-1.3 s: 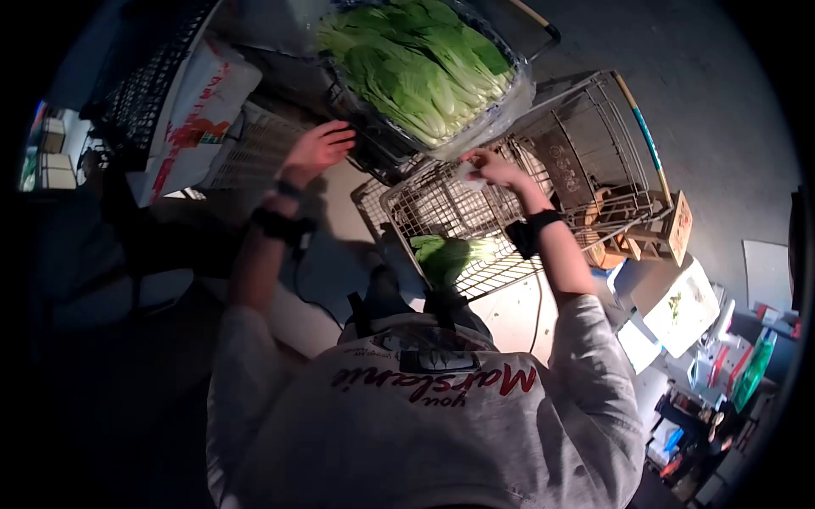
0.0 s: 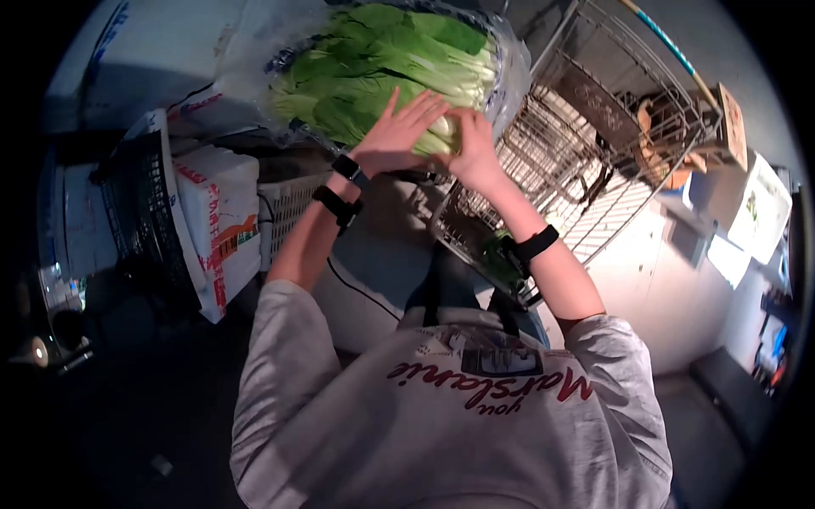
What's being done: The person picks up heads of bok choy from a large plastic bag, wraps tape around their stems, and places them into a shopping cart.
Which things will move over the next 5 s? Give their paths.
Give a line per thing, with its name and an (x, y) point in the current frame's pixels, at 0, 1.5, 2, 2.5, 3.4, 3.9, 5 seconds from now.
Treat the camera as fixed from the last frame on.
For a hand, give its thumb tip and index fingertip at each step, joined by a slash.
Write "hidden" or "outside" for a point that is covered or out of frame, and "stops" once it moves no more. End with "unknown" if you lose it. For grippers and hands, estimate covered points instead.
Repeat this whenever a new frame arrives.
bunch of bok choy: hidden (392, 119) (406, 80) (395, 137) (377, 162) (381, 143) (386, 161)
left hand: (436, 161)/(444, 100) (425, 137)/(409, 133) (418, 60)/(440, 56) (433, 159)/(422, 140) (397, 165)/(408, 149) (405, 158)/(413, 143) (404, 159)/(409, 146)
right hand: (439, 150)/(452, 106) (426, 76)/(430, 71) (451, 105)/(467, 58) (437, 187)/(423, 133) (439, 42)/(456, 47) outside (417, 125)/(425, 103)

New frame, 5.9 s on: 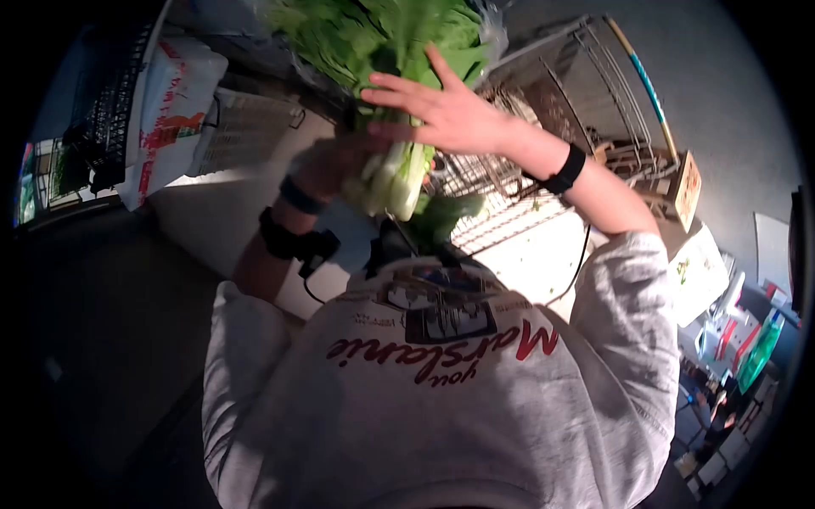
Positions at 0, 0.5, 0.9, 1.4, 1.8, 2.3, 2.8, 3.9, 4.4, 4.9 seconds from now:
bunch of bok choy: (401, 121) (441, 160) (431, 186) (510, 212) (503, 184) (443, 175) (432, 186) (398, 245) (469, 308) (496, 366)
white tape roll: (438, 175) (438, 175) (438, 175) (438, 175) hidden hidden hidden (466, 174) (504, 252) (535, 294)
left hand: (399, 169)/(419, 156) (381, 113)/(408, 150) (423, 197)/(410, 162) (506, 227)/(503, 177) (514, 210)/(502, 168) (454, 182)/(423, 136) (443, 184)/(432, 159) (390, 245)/(396, 213) (438, 312)/(477, 250) (491, 380)/(515, 311)
right hand: (429, 123)/(377, 122) (443, 177)/(445, 117) (442, 180)/(446, 148) (517, 221)/(526, 175) (499, 204)/(511, 151) (452, 138)/(440, 128) (450, 146)/(440, 137) (477, 182)/(476, 176) (511, 294)/(523, 236) (575, 304)/(549, 284)

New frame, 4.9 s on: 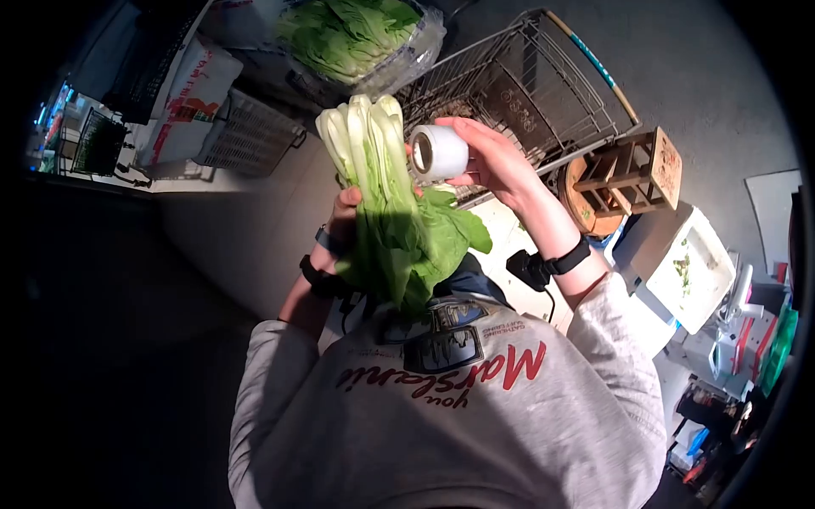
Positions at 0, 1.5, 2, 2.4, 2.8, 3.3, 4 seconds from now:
bunch of bok choy: (386, 204) (553, 142) (511, 126) (480, 114) (454, 118) (449, 112) (482, 109)
white tape roll: (438, 151) (609, 79) (554, 57) (515, 41) (479, 37) (475, 44) (517, 75)
left hand: (362, 187)/(407, 151) (538, 118)/(539, 111) (477, 92)/(508, 96) (449, 83)/(480, 87) (417, 85)/(452, 89) (411, 82)/(444, 78) (484, 94)/(479, 87)
right hand: (458, 118)/(440, 122) (577, 98)/(580, 93) (536, 78)/(538, 68) (503, 68)/(504, 63) (482, 69)/(483, 62) (472, 71)/(465, 47) (491, 90)/(485, 74)

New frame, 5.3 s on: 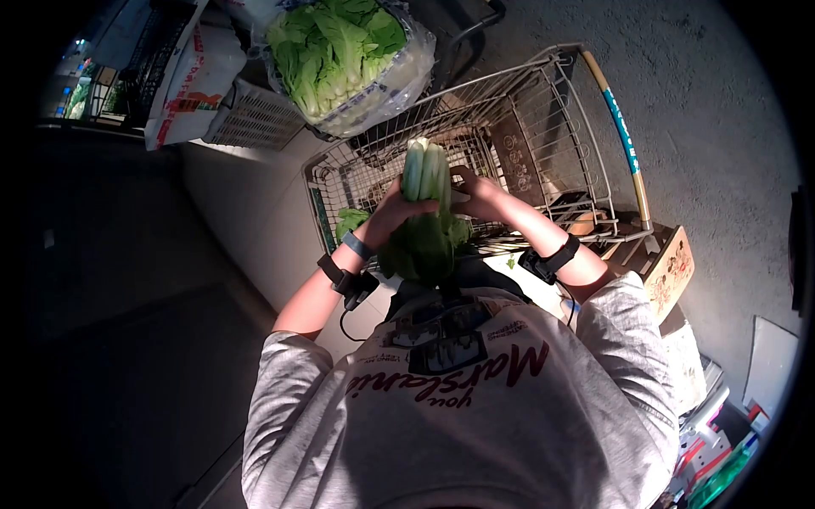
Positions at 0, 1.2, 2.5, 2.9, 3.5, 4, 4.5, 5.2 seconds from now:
bunch of bok choy: (424, 214) (408, 255) (408, 254) (398, 249) (382, 231) (381, 228) (381, 227) (395, 223)
white tape roll: (458, 199) (422, 204) (439, 211) (426, 207) (403, 201) (397, 190) (404, 190) hidden
left hand: (437, 202)/(432, 173) (428, 249)/(431, 213) (417, 262)/(413, 227) (402, 246)/(400, 222) (369, 216)/(382, 200) (363, 212)/(381, 200) (364, 206)/(381, 194) (395, 191)/(400, 196)
right hand: (453, 206)/(451, 169) (439, 223)/(409, 181) (429, 214)/(422, 209) (411, 207)/(406, 206) (401, 214)/(403, 214) (385, 205)/(392, 198) (391, 206)/(403, 189) (413, 204)/(406, 196)

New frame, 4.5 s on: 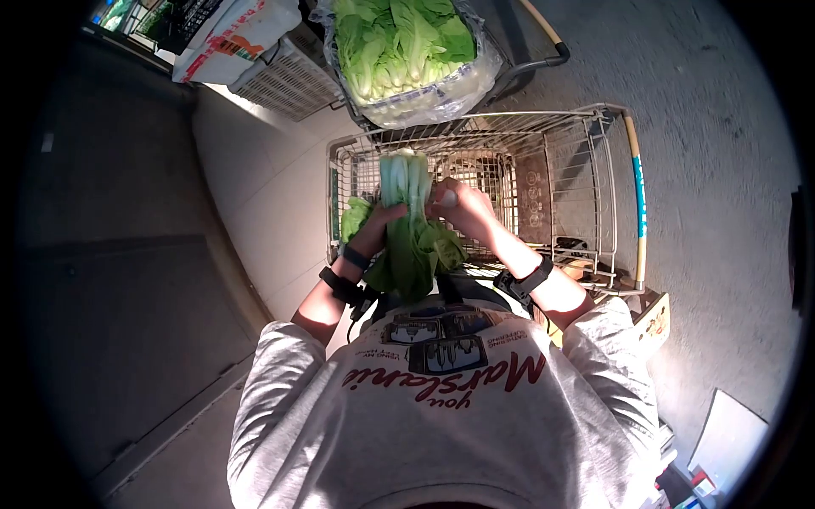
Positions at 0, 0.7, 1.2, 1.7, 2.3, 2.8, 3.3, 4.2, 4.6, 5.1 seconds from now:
bunch of bok choy: (410, 227) (423, 227) (427, 230) (440, 232) (444, 224) (441, 231) (417, 252) (408, 259) (420, 256) (465, 283)
white tape roll: (444, 197) hidden hidden (472, 228) (470, 226) (467, 224) (440, 225) (438, 237) (452, 223) (492, 238)
left hand: (402, 202)/(417, 195) (434, 196)/(432, 202) (441, 217)/(426, 198) (450, 224)/(433, 191) (452, 209)/(440, 183) (455, 216)/(451, 190) (439, 255)/(445, 223) (426, 278)/(425, 248) (434, 269)/(444, 240) (466, 292)/(485, 261)
right hand: (428, 210)/(442, 196) (442, 213)/(435, 203) (441, 213)/(439, 206) (457, 207)/(462, 207) (460, 210)/(465, 202) (449, 220)/(444, 208) (448, 232)/(433, 208) (449, 249)/(434, 221) (456, 223)/(443, 205) (492, 259)/(499, 215)

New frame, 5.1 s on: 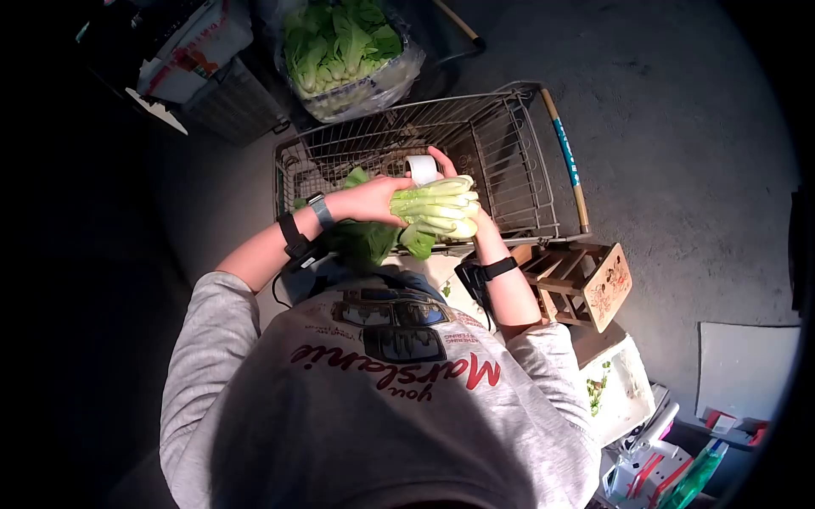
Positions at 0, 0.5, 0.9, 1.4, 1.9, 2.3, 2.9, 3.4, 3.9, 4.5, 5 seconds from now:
bunch of bok choy: (401, 214) (442, 234) (440, 258) (443, 263) (433, 260) (415, 216) (449, 218) (407, 217) (384, 212) (344, 172) (324, 147)
white tape roll: (422, 169) (499, 246) (509, 260) (476, 212) (479, 223) (481, 232) (490, 165) hidden hidden hidden (417, 177)
left hand: (403, 221)/(418, 192) (453, 228)/(455, 214) (461, 253)/(452, 233) (452, 263)/(461, 237) (435, 265)/(430, 214) (418, 215)/(389, 170) (454, 227)/(470, 197) (419, 223)/(399, 179) (390, 197)/(391, 179) (349, 156)/(359, 142) (351, 161)/(354, 133)
right hand: (424, 186)/(426, 151) (489, 250)/(490, 219) (504, 257)/(491, 240) (502, 219)/(463, 187) (456, 243)/(441, 229) (476, 244)/(466, 201) (513, 164)/(477, 142) (436, 210)/(422, 197) (401, 191)/(394, 191) (381, 162)/(376, 164) (415, 168)/(408, 166)

